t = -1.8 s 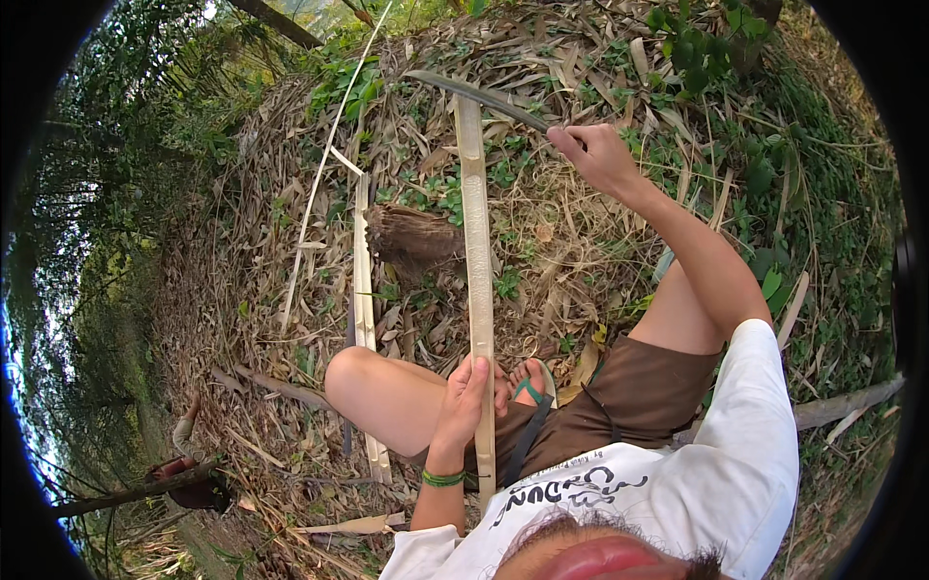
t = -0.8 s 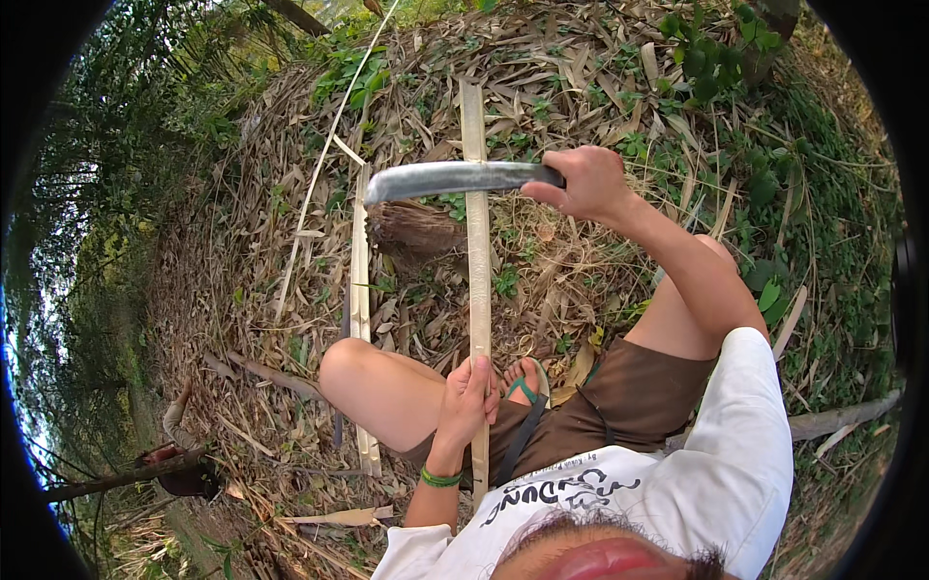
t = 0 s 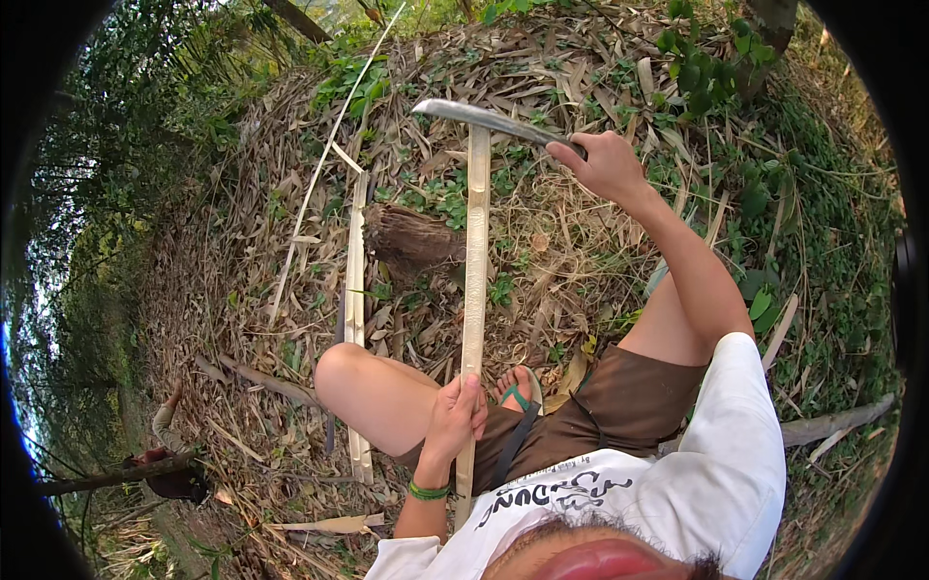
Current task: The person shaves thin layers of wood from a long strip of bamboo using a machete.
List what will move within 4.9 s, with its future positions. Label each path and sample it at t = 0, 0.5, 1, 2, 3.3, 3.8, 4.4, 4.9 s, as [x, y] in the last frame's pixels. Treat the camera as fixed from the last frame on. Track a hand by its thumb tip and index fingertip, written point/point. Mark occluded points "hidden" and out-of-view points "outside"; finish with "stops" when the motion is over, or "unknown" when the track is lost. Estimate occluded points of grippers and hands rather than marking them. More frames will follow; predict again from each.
machete with wooden handle: [508, 126] [521, 102] [507, 129] [551, 100] [591, 93] [640, 91] [661, 86] [680, 87]
long flat bamboo strip with one dark side: [475, 297] [471, 287] [486, 295] [496, 334] [519, 360] [534, 377] [534, 393] [542, 392]
left hand: [470, 374]/[478, 402] [453, 363]/[489, 375] [465, 371]/[488, 396] [485, 384]/[497, 399] [533, 400]/[503, 392] [536, 411]/[503, 405] [539, 424]/[499, 385] [537, 429]/[494, 376]
right hand: [549, 155]/[585, 164] [560, 141]/[584, 170] [550, 166]/[589, 165] [574, 130]/[581, 161] [579, 134]/[583, 135] [618, 100]/[625, 116] [638, 89]/[648, 106] [653, 86]/[666, 106]

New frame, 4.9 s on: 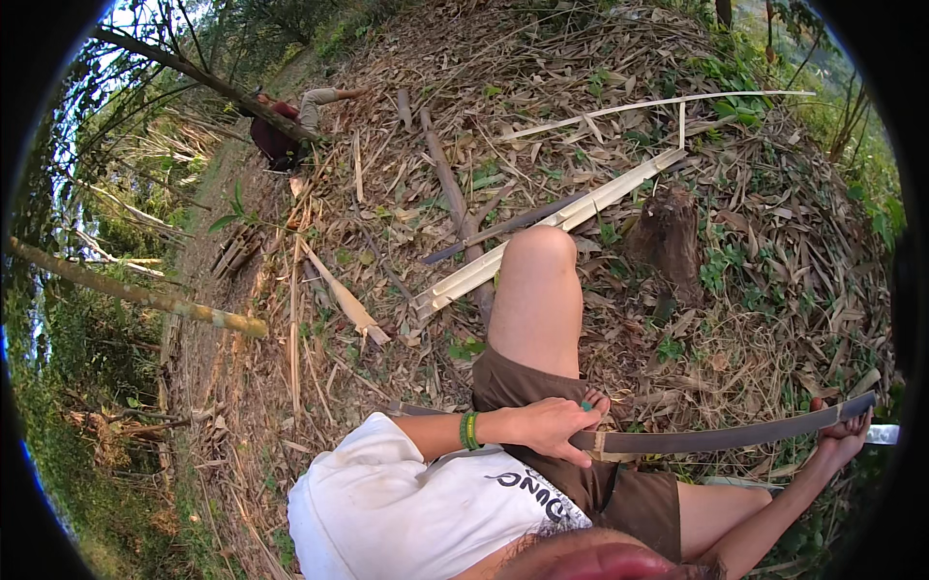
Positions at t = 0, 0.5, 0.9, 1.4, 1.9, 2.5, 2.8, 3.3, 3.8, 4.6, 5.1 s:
machete with wooden handle: [872, 434] [872, 433] [871, 431] [871, 432] [870, 436] [870, 431] [870, 425] [868, 410] [864, 385] stops
long flat bamboo strip with one dark side: [610, 442] [611, 443] [610, 444] [610, 444] [611, 442] [638, 428] [650, 411] [649, 405] [656, 420] [653, 433] [654, 437]
left hand: [581, 460]/[613, 396] [579, 462]/[604, 408] [580, 463]/[584, 426] [581, 464]/[574, 431] [585, 462]/[578, 431] [615, 453]/[614, 415] [632, 440]/[620, 415] [633, 430]/[627, 406] [634, 445]/[631, 420] [627, 456]/[625, 432] [627, 457]/[628, 434]
right hand: [869, 408]/[858, 428] [867, 407]/[858, 425] [868, 407]/[858, 424] [866, 409]/[855, 427] [865, 411]/[856, 430] [864, 412]/[863, 399] [863, 406]/[861, 393] [860, 393]/[855, 379] [853, 375]/[843, 364] stops

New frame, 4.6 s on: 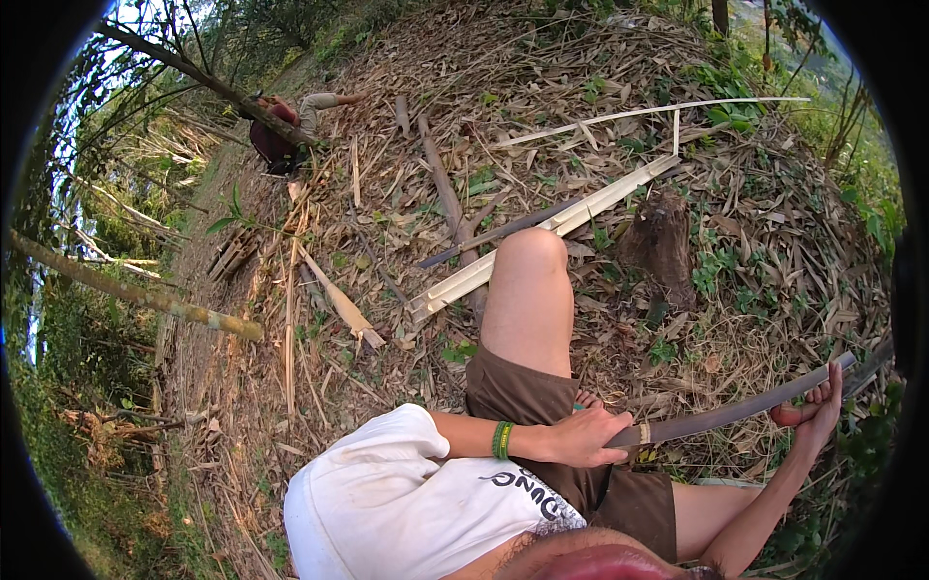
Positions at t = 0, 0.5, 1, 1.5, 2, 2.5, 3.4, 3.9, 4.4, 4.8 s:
machete with wooden handle: [856, 381] [856, 384] [853, 378] [847, 373] [847, 362] [848, 369] [852, 383] [853, 388] stops
long flat bamboo strip with one dark side: [646, 434] [647, 437] [646, 440] [649, 432] [653, 433] [656, 429] [658, 426] [666, 426] [666, 426] [669, 412]
left hand: [620, 455]/[618, 432] [620, 456]/[621, 434] [622, 459]/[618, 439] [632, 456]/[626, 442] [636, 458]/[630, 442] [638, 452]/[632, 435] [610, 457]/[621, 416] [534, 449]/[544, 412] [530, 449]/[530, 425] [533, 432]/[534, 408]

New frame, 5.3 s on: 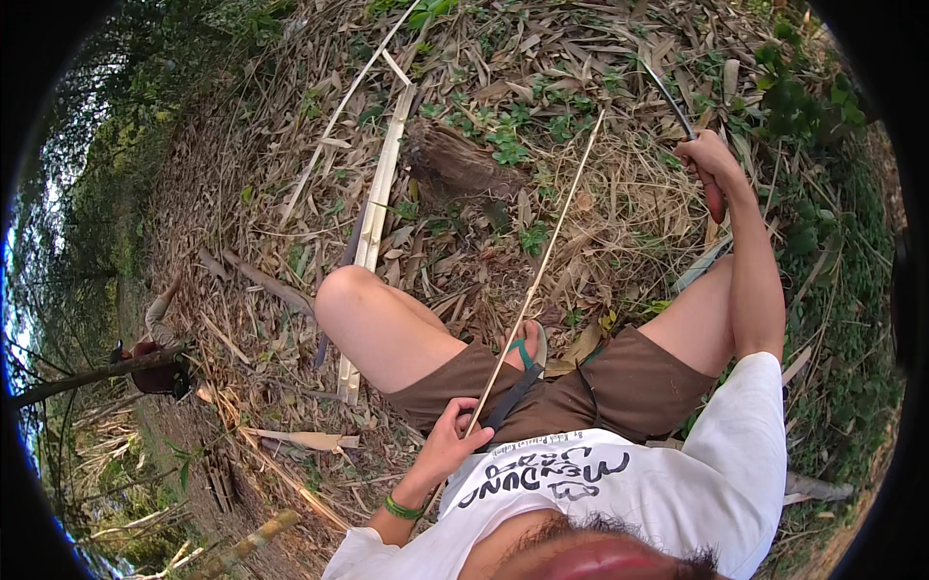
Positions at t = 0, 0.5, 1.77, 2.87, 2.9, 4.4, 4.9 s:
machete with wooden handle: [685, 126] [689, 201] [512, 206] [508, 241] [512, 226] [520, 124] [515, 149]
long flat bamboo strip with one dark side: [531, 293] [519, 306] [531, 168] [506, 172] [511, 170] [545, 167] [537, 178]
left hand: [490, 432]/[481, 409] [470, 433]/[484, 430] [515, 314]/[520, 319] [505, 318]/[509, 331] [507, 323]/[511, 336] [538, 217]/[546, 242] [529, 228]/[531, 255]
right hand: [675, 151]/[684, 160] [688, 207]/[692, 211] [587, 198]/[604, 191] [575, 204]/[589, 199] [582, 187]/[596, 183] [577, 174]/[622, 172] [568, 184]/[622, 171]

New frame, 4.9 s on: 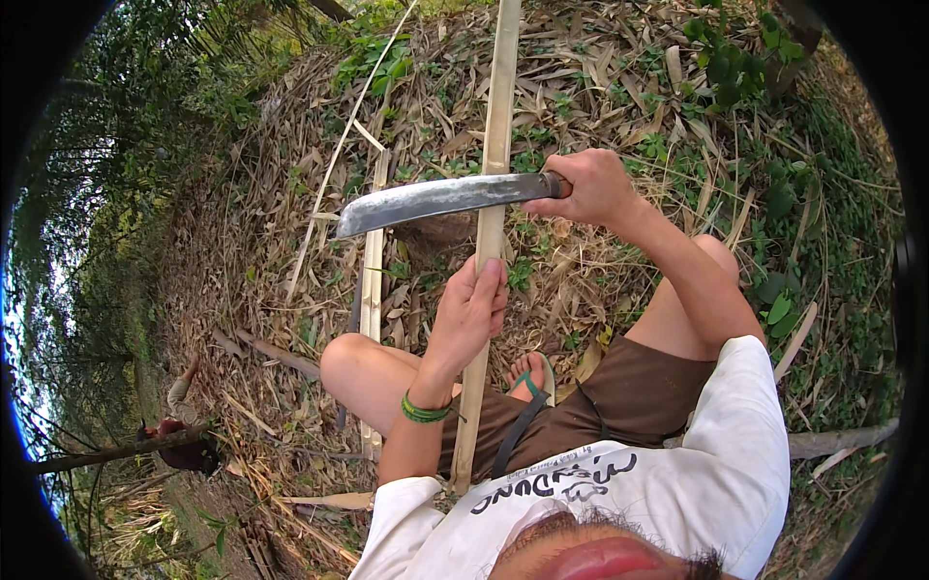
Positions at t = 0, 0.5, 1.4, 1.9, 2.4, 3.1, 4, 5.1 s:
machete with wooden handle: [472, 193] [459, 209] [459, 193] [444, 222] [486, 130] [457, 225] [461, 210] [642, 62]
long flat bamboo strip with one dark side: [492, 215] [480, 230] [478, 219] [463, 243] [488, 225] [472, 250] stops
left hand: [495, 260]/[503, 284] [486, 268]/[494, 287] [482, 275]/[487, 296] [474, 274]/[482, 294] [486, 298]/[491, 321] [483, 299]/[487, 323] [483, 335]/[484, 357] [442, 426]/[449, 442]
right hand: [525, 212]/[573, 187] [506, 228]/[556, 202] [512, 212]/[563, 202] [496, 238]/[548, 220] [522, 183]/[569, 186] [508, 230]/[559, 212] [518, 215]/[564, 202] [624, 81]/[645, 112]

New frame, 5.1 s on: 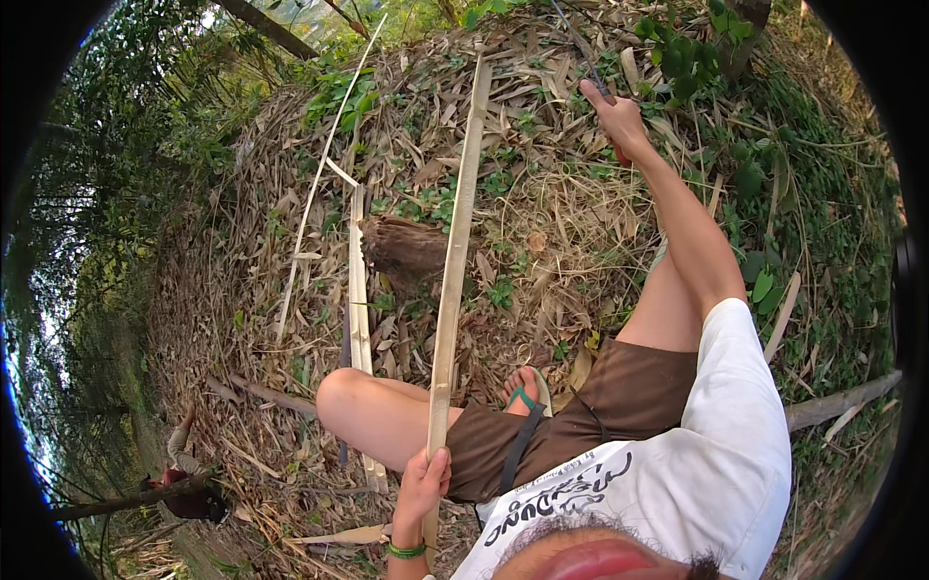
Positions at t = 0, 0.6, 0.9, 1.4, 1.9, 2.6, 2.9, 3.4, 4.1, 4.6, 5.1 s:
machete with wooden handle: [592, 70] [526, 88] [532, 106] [589, 114] [596, 113] [486, 184] [457, 191] [413, 253] [439, 319] [454, 319] [464, 303]
long flat bamboo strip with one dark side: [453, 275] [405, 289] [396, 285] [405, 267] [427, 248] [333, 307] [293, 242] [363, 264] [407, 356] [425, 367] [416, 365]
left hand: [441, 448]/[450, 463] [380, 359]/[358, 359] [362, 336]/[351, 339] [407, 355]/[400, 363] [326, 428]/[307, 341] [155, 452]/[200, 357] [128, 304]/[197, 249] [168, 404]/[235, 305] [306, 543]/[330, 451] [352, 543]/[348, 480] [327, 544]/[347, 466]
right hand: [577, 91]/[601, 119] [513, 133]/[524, 147] [509, 138]/[524, 153] [543, 123]/[551, 128] [541, 128]/[551, 133] [489, 202]/[511, 221] [478, 213]/[493, 232] [478, 276]/[506, 301] [498, 339]/[527, 347] [506, 341]/[535, 352] [500, 332]/[528, 349]

